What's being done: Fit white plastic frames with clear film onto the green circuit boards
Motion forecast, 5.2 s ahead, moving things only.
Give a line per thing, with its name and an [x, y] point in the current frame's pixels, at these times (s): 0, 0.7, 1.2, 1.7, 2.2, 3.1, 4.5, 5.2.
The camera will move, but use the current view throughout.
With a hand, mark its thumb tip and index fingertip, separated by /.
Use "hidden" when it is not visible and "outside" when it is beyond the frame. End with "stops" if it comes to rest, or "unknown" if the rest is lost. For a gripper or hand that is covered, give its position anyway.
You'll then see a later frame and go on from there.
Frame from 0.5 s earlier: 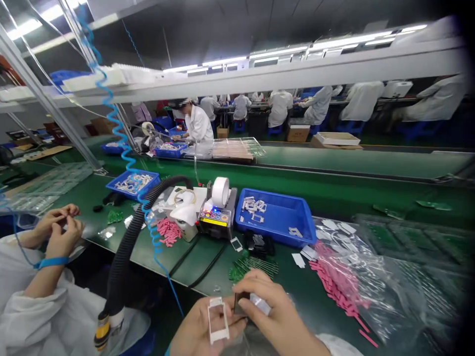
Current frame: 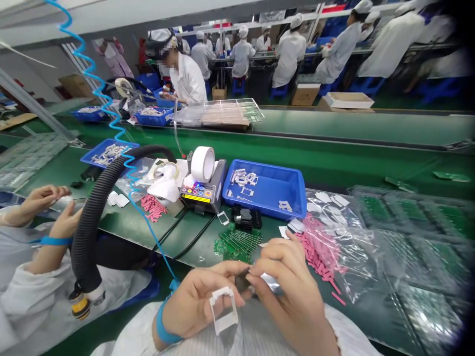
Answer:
white plastic frame: [223, 309] [217, 271] [214, 273] [204, 279] [213, 306] [222, 306] [209, 272] [220, 272]
small dark glass display panel: [242, 281] [229, 252] [230, 256] [228, 267] [228, 273] [231, 273] [248, 243] [222, 275]
left hand: [219, 304]/[240, 304] [210, 266]/[229, 266] [207, 263]/[226, 267] [195, 264]/[219, 274] [205, 320]/[233, 303] [219, 327]/[241, 298] [201, 261]/[226, 260] [213, 264]/[230, 257]
right hand: [257, 268]/[254, 279] [249, 266]/[251, 278] [234, 280]/[236, 246] [235, 286]/[229, 257] [238, 259]/[238, 268] [239, 258]/[241, 268] [254, 254]/[251, 241] [227, 280]/[221, 261]

